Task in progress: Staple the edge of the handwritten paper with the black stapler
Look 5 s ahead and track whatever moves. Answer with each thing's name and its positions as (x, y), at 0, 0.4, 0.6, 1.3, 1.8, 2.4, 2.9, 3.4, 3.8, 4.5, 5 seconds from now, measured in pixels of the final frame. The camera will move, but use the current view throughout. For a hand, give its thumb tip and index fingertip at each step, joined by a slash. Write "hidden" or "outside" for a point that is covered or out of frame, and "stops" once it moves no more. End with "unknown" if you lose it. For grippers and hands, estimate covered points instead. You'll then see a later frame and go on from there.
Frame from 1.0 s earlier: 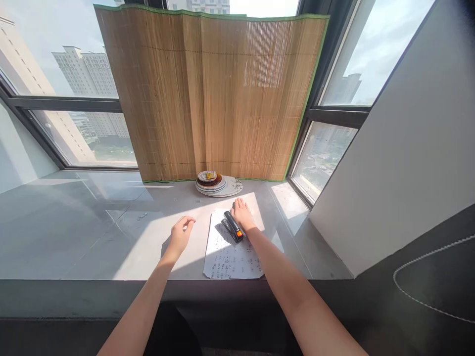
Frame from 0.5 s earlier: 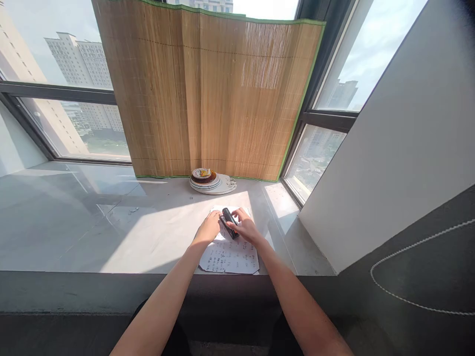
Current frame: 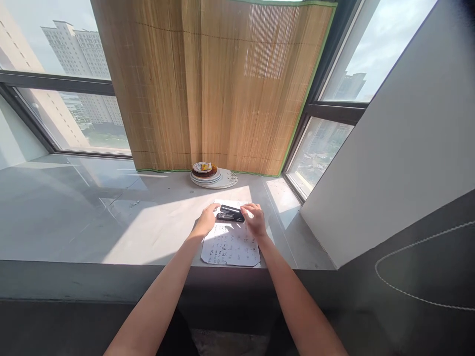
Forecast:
black stapler with orange button: (231, 214) (230, 213) (230, 212) (214, 212) (230, 219) (233, 219) (233, 219) (233, 219) (233, 219) (232, 216) (232, 205)
left hand: (218, 211)/(220, 206) (199, 198)/(208, 198) (192, 195)/(201, 190) (189, 199)/(201, 194) (191, 196)/(203, 191) (191, 193)/(203, 191) (188, 198)/(186, 209) (191, 196)/(194, 192) (193, 197)/(195, 194) (202, 190)/(202, 192) (211, 195)/(214, 191)
right hand: (243, 208)/(239, 210) (248, 207)/(243, 216) (234, 215)/(234, 206) (223, 217)/(219, 214) (231, 223)/(233, 217) (201, 207)/(198, 207) (253, 198)/(256, 195) (262, 190)/(260, 195) (234, 202)/(237, 207) (228, 217)/(226, 214) (230, 204)/(228, 202)

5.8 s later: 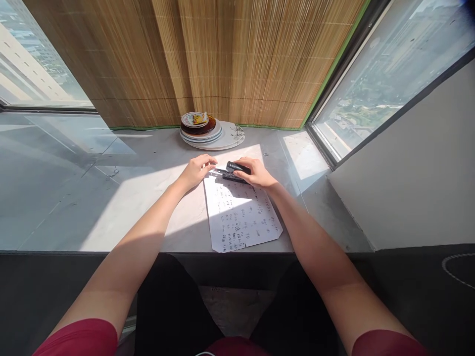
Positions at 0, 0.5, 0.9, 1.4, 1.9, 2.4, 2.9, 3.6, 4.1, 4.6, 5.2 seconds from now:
black stapler with orange button: (237, 172) (236, 173) (236, 172) (236, 172) (235, 172) (235, 171) (235, 171) (236, 171) (236, 172) (236, 173) (229, 181)
left hand: (215, 166)/(217, 166) (215, 169)/(217, 167) (217, 169)/(218, 168) (218, 172)/(219, 169) (219, 173)/(219, 170) (218, 171)/(220, 169) (221, 174)/(219, 174) (217, 171)/(219, 168) (219, 172)/(220, 170) (216, 172)/(217, 171) (221, 182)/(223, 175)
right hand: (233, 172)/(229, 168) (233, 172)/(229, 169) (233, 172)/(229, 169) (233, 172)/(229, 169) (233, 172)/(229, 169) (232, 172)/(229, 169) (233, 172)/(228, 168) (232, 172)/(228, 168) (232, 172)/(228, 169) (232, 172)/(227, 168) (226, 181)/(218, 176)

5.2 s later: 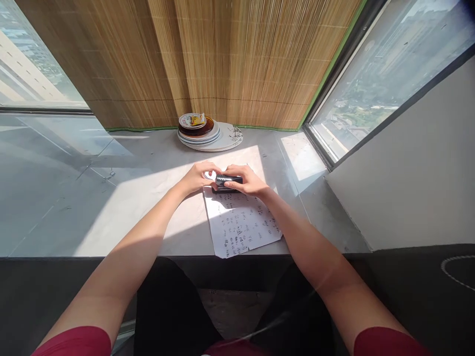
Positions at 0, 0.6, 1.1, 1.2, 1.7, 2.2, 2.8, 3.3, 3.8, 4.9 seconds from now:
black stapler with orange button: (228, 183) (256, 158) (259, 166) (256, 167) (239, 171) (232, 171) (231, 173) (230, 173) (230, 175) (249, 163)
handwritten white paper: (240, 216) (232, 208) (230, 214) (232, 215) (223, 224) (222, 225) (222, 226) (222, 226) (222, 226) (214, 227)
left hand: (219, 184)/(221, 177) (215, 182)/(218, 178) (227, 187)/(231, 183) (230, 189)/(235, 181) (238, 199)/(244, 186) (239, 203)/(247, 192) (239, 203)/(247, 190) (239, 203)/(249, 189) (239, 203)/(248, 190) (237, 196)/(240, 176)
right hand: (224, 184)/(216, 179) (254, 160)/(253, 154) (263, 169)/(259, 163) (259, 171)/(254, 166) (248, 176)/(242, 171) (241, 171)/(237, 172) (240, 173)/(239, 175) (241, 173)/(239, 175) (241, 174)/(238, 176) (257, 165)/(266, 164)

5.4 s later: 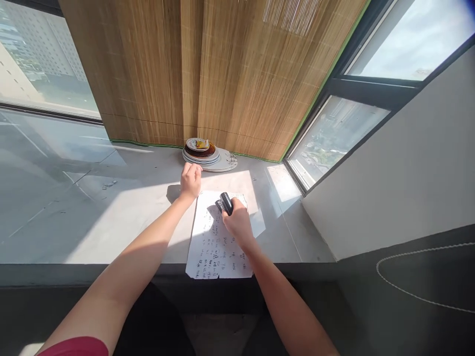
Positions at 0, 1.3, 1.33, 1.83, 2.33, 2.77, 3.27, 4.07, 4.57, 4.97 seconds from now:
black stapler with orange button: (225, 205) (218, 212) (218, 212) (218, 212) (231, 212) (229, 212) (233, 214) (229, 212) (231, 207) (217, 225)
left hand: (196, 168)/(201, 173) (143, 196)/(150, 192) (143, 197)/(150, 192) (144, 197)/(148, 189) (201, 212)/(204, 200) (197, 213)/(203, 198) (198, 214)/(203, 197) (195, 212)/(195, 193) (186, 199)/(191, 186) (188, 197)/(202, 195)
right hand: (225, 211)/(226, 210) (216, 186)/(215, 180) (210, 186)/(209, 180) (205, 189)/(207, 176) (220, 197)/(220, 193) (228, 206)/(224, 196) (239, 197)/(233, 204) (234, 198)/(236, 205) (227, 208)/(225, 207) (219, 217)/(211, 221)

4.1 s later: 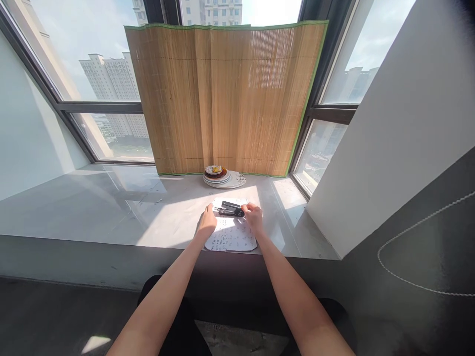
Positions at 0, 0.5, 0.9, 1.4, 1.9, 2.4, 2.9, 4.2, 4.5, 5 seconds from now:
black stapler with orange button: (231, 209) (232, 206) (223, 218) (230, 214) (226, 216) (226, 216) (226, 216) (240, 204) stops
left hand: (213, 218)/(213, 205) (206, 207)/(210, 199) (208, 206)/(218, 206) (208, 206)/(210, 202) (225, 221)/(222, 213) (213, 207)/(216, 207) (227, 206)/(233, 206) (230, 201)/(229, 196) (233, 206)/(233, 205) (234, 208)/(233, 208)
right hand: (241, 206)/(244, 212) (237, 214)/(234, 213) (230, 220)/(224, 223) (235, 216)/(237, 214) (223, 224)/(217, 219) (243, 203)/(242, 203) (254, 197)/(255, 199) (239, 210)/(237, 204) stops

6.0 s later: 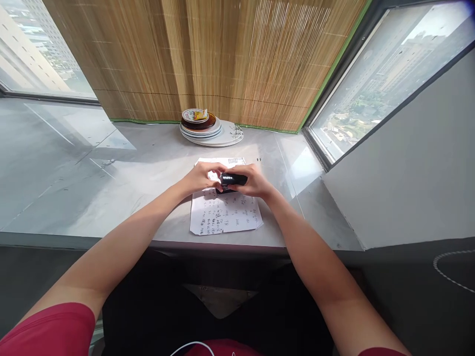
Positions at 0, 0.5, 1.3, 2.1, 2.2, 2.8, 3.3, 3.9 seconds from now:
black stapler with orange button: (232, 182) (238, 170) (253, 166) (245, 168) stops
handwritten white paper: (226, 202) (226, 198) (208, 208) (218, 217) stops
left hand: (225, 188)/(227, 176) (217, 169)/(223, 166) (224, 182)/(230, 178) (233, 193)/(242, 183) stops
right hand: (229, 186)/(222, 176) (232, 176)/(228, 164) (251, 168)/(247, 160) (244, 165)/(239, 167) stops

